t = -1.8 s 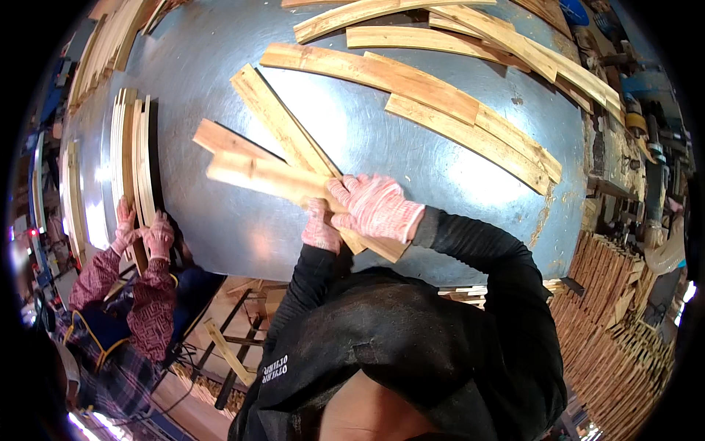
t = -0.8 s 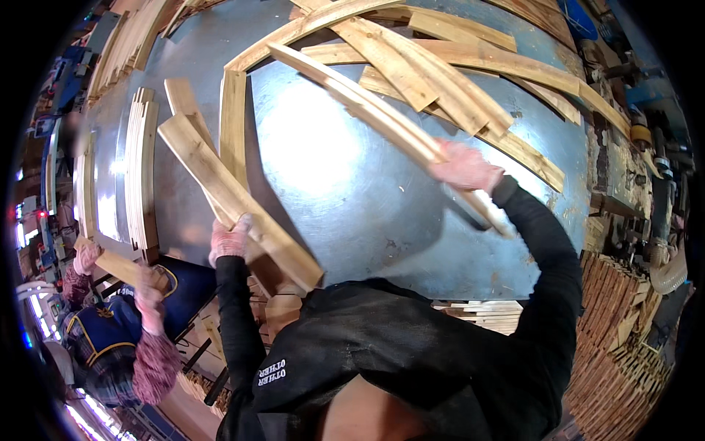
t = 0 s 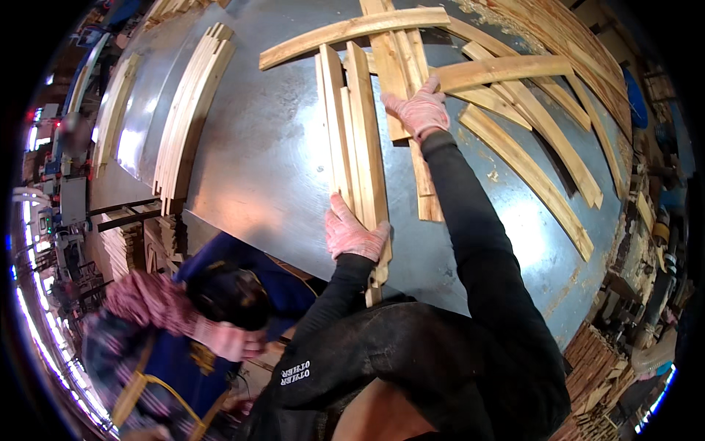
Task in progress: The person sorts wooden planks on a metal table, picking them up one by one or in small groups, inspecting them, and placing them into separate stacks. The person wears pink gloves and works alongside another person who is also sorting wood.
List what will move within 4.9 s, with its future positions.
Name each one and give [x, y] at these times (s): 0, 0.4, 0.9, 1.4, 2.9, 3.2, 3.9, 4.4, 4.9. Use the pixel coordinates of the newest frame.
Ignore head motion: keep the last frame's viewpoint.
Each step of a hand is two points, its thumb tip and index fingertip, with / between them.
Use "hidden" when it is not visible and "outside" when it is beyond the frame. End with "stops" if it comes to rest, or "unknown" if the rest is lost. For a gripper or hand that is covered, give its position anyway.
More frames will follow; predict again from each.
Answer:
pale wooden plank: [366, 154] [322, 139] [313, 156] hidden hidden hidden hidden hidden hidden
bunch of crossed wooden planks: [339, 149] [291, 141] [295, 149] [289, 152] [213, 121] stops
bunch of tan wooden planks: [359, 143] [337, 171] [335, 179] [325, 167] hidden hidden hidden hidden hidden
bunch of yellowish wooden planks: [405, 94] [429, 125] [507, 176] [507, 176] [507, 176] [507, 171] [428, 160] [419, 164] [407, 163]
knotty pale wooden plank: [352, 29] [352, 29] [352, 29] [352, 29] [338, 55] [391, 173] [414, 165] [421, 174] [408, 167]
light wooden plank: hidden hidden hidden hidden hidden [530, 254] [530, 254] [538, 236] [489, 197]
left hand: [384, 225]/[329, 197] [298, 225]/[254, 204] [299, 225]/[261, 192] [295, 223]/[268, 200] [268, 222]/[245, 194] [382, 222]/[389, 208] [432, 215]/[417, 210] [421, 242]/[387, 210] [395, 250]/[366, 219]
right hand: [391, 97]/[444, 81] [422, 151]/[465, 117] [431, 221]/[468, 185] [313, 189]/[342, 170] [398, 105]/[410, 102] [480, 186]/[517, 173] [422, 202]/[435, 184] [488, 185]/[515, 170] [451, 175]/[459, 172]

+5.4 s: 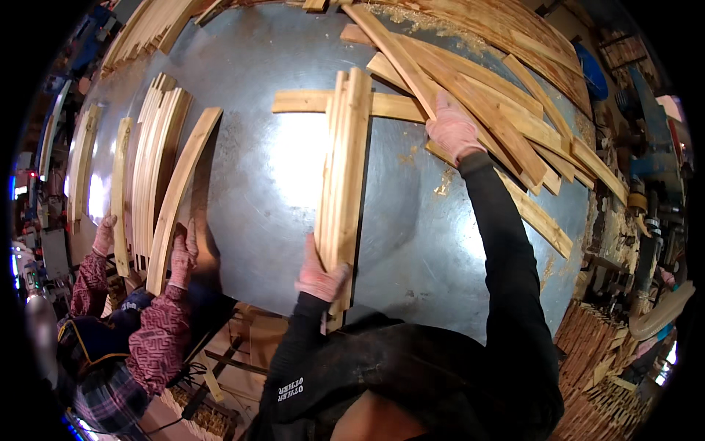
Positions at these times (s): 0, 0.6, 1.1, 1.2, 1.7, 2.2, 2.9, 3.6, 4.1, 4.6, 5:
knotty pale wooden plank: [331, 182] [329, 173] [290, 191] [288, 180] [312, 189] [226, 219] [229, 196] stops
light wooden plank: [355, 182] [361, 229] hidden hidden hidden hidden hidden hidden hidden hidden hidden
orange-brown wooden plank: [402, 64] [359, 178] [307, 201] [312, 199] [350, 186] [357, 203] [254, 194] [225, 115] hidden hidden hidden
golden wooden plank: [518, 196] [518, 196] [421, 179] [402, 190] [369, 202] [388, 225] [310, 199] hidden hidden hidden hidden
brown wooden plank: hidden hidden hidden hidden hidden hidden hidden hidden hidden [417, 145] [377, 181]
pale knotted wooden plank: hidden hidden hidden hidden hidden hidden hidden hidden [406, 64] [429, 114] [384, 193]
left hand: [343, 264]/[316, 231] [362, 236]/[320, 212] [308, 249]/[285, 227] [315, 251]/[265, 230] [323, 252]/[279, 230] [263, 247]/[233, 238] [265, 260]/[249, 228] [256, 195]/[259, 199] [215, 42]/[208, 42] [376, 180]/[382, 182] [384, 261]/[385, 237]
right hand: [430, 117]/[443, 97] [435, 208]/[459, 179] [441, 214]/[452, 186] [401, 187]/[409, 168] [359, 180]/[369, 166] [384, 187]/[379, 185] [314, 180]/[333, 183] [245, 116]/[253, 110] [395, 97]/[414, 65] [387, 119]/[402, 88] [373, 187]/[371, 156]

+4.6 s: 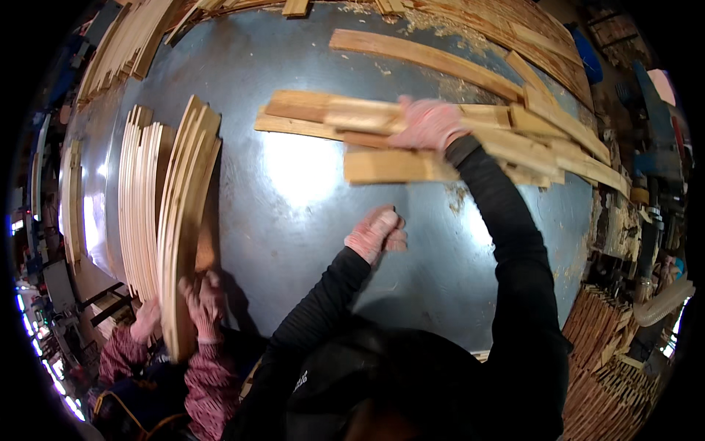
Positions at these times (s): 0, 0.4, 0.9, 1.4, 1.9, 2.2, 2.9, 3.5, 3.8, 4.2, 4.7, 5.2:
brown wooden plank: [430, 168] [394, 217] [372, 216] [361, 266] [281, 329] [310, 326] [254, 297] [251, 297] [280, 258] [327, 213] [307, 219] [214, 255]
pale knotted wooden plank: [441, 132] [406, 245] [411, 237] [374, 270] [296, 329] [324, 319] [276, 298] [276, 289] [304, 254] [345, 223] [319, 228] [224, 259]
cream wooden plank: hidden [453, 235] [453, 235] [453, 235] [426, 218] [413, 200] [321, 203] [267, 255] [170, 206] [170, 206] [170, 206] hidden
reddish wooden plank: hidden [451, 203] [451, 203] [451, 203] [432, 196] [414, 180] [421, 187] [414, 177] [446, 149] [359, 178] [330, 213] [233, 248]
whitish wooden plank: hidden hidden hidden hidden hidden [513, 261] [513, 261] [513, 261] [513, 261] [513, 261] [513, 261] [452, 268]
left hand: [391, 213]/[394, 209] [405, 295]/[402, 267] [361, 289]/[361, 277] [379, 327]/[380, 303] [337, 378]/[334, 328] [347, 365]/[356, 322] [310, 339]/[314, 311] [321, 362]/[325, 319] [356, 333]/[351, 291] [350, 288]/[309, 266] [337, 300]/[287, 274] [265, 321]/[224, 309]
right hand: [396, 142]/[408, 103] [395, 239]/[394, 212] [425, 284]/[441, 245] [395, 279]/[405, 239] [450, 226]/[442, 190] [465, 195]/[443, 159] [322, 225]/[314, 207] [476, 193]/[451, 153] [443, 152]/[441, 126] [340, 181]/[350, 166] [328, 252]/[339, 242] [442, 267]/[457, 234]

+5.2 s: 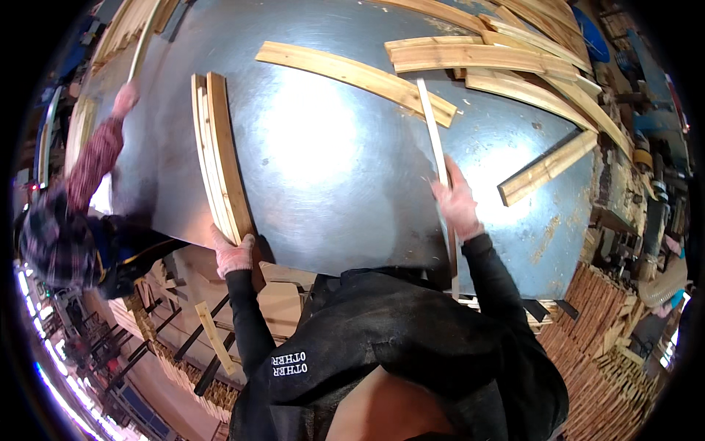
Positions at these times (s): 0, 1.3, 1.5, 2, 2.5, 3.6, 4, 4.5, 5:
yellow knotty wooden plank: [358, 75] [358, 75] [360, 70] [352, 106] [312, 134] [239, 170] [261, 154] hidden hidden
brown wooden plank: [209, 165] [207, 174] [207, 174] [207, 174] [207, 174] [203, 160] [201, 156] [202, 162] [183, 173]
pale knotted wooden plank: [218, 171] [217, 183] [217, 183] [217, 183] [217, 183] [212, 161] [207, 154] [204, 162] [192, 175]
whitish wooden plank: [441, 176] [225, 181] [225, 181] hidden hidden hidden hidden hidden hidden
tan wooden plank: hidden [335, 95] [308, 110] [249, 145] [240, 178] [227, 190] [261, 173] hidden hidden
honey-colored wooden plank: hidden hidden hidden hidden hidden hidden hidden [250, 137] [174, 137]
left hand: [250, 239]/[211, 224] [321, 182]/[321, 166] [327, 176]/[323, 166] [267, 216]/[246, 209] [275, 222]/[234, 217] [216, 207]/[193, 196] [216, 209]/[186, 191] [223, 219]/[187, 201] [140, 200]/[132, 187]
right hand: [432, 183]/[448, 152] [345, 92]/[340, 65] [372, 93]/[378, 57] [352, 108]/[343, 113] [303, 150]/[325, 135] [237, 184]/[238, 182] [269, 183]/[263, 174] [235, 159]/[244, 155] [260, 83]/[261, 39]

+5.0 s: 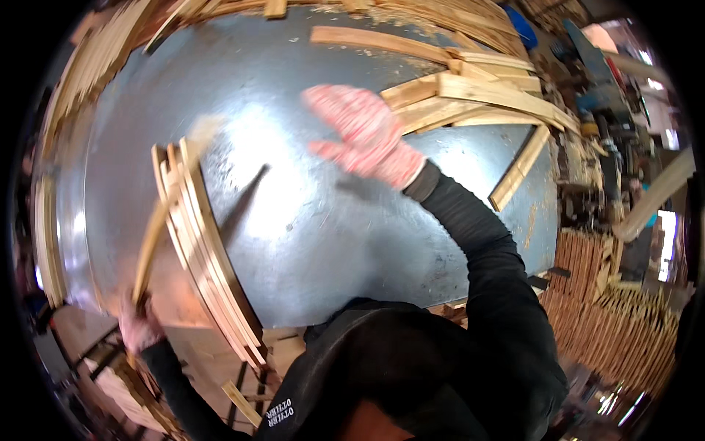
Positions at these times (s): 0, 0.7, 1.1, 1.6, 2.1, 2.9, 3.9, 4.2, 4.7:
honey-colored wooden plank: [163, 215] [151, 277] stops
beige wooden plank: hidden [436, 150] [446, 174] [539, 218] [503, 316] hidden hidden hidden hidden
long pale wooden plank: hidden [420, 123] [374, 148] [422, 163] [401, 153] [330, 227] [236, 212] [212, 232] [220, 245]
blond wooden plank: hidden hidden hidden hidden hidden hidden [298, 88] [315, 106] [314, 173]
amber wooden plank: hidden hidden hidden hidden hidden [431, 121] [316, 57] [327, 91] [349, 171]
left hand: [146, 297]/[131, 283] [334, 182]/[310, 153] [380, 185]/[362, 170] [424, 202]/[411, 163] [391, 204]/[399, 167] [354, 306]/[359, 261] [265, 274]/[235, 265] [249, 278]/[220, 268] [343, 238]/[334, 224]
right hand: [311, 149]/[308, 97] [414, 197]/[407, 153] [413, 218]/[417, 190] [495, 260]/[497, 257] [488, 317]/[483, 320] [460, 173]/[468, 133] [367, 104]/[356, 58] [386, 126]/[369, 85] [355, 148]/[335, 163]

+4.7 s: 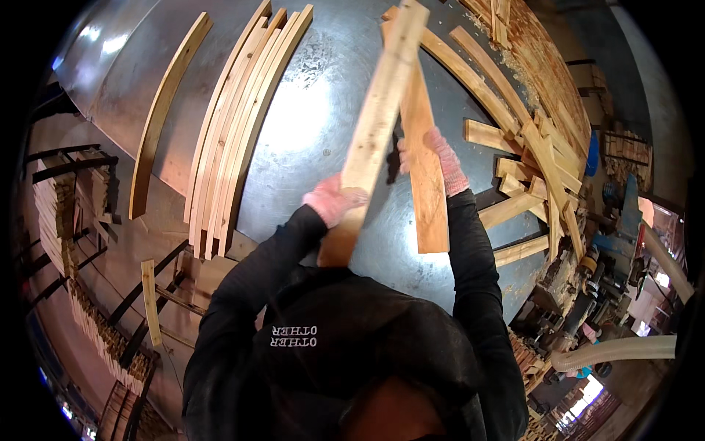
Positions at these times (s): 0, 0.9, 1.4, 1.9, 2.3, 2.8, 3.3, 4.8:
blond wooden plank: [374, 127] [265, 99] stops
amber wooden plank: [422, 143] [377, 112] [317, 83] outside outside outside outside hidden
orange wooden plank: [468, 77] [468, 77] [445, 60] [446, 46] [433, 43] [436, 41] [399, 90] [404, 268]
yellow wooden plank: hidden hidden hidden hidden hidden hidden [550, 167] [381, 239]
thin tan wooden plank: hidden hidden hidden hidden hidden hidden [561, 151] [509, 123]
left hand: [366, 194]/[363, 179] [355, 175]/[366, 169] [258, 182]/[303, 174] [233, 17]/[228, 21] outside/[228, 2] outside [339, 132]/[337, 127] [340, 286]/[339, 221]
right hand: [435, 131]/[403, 131] [415, 98]/[426, 85] [470, 108]/[478, 102] [457, 114]/[464, 113] [455, 124]/[467, 116] [446, 116]/[442, 119] [531, 163]/[549, 141] [511, 183]/[523, 167]

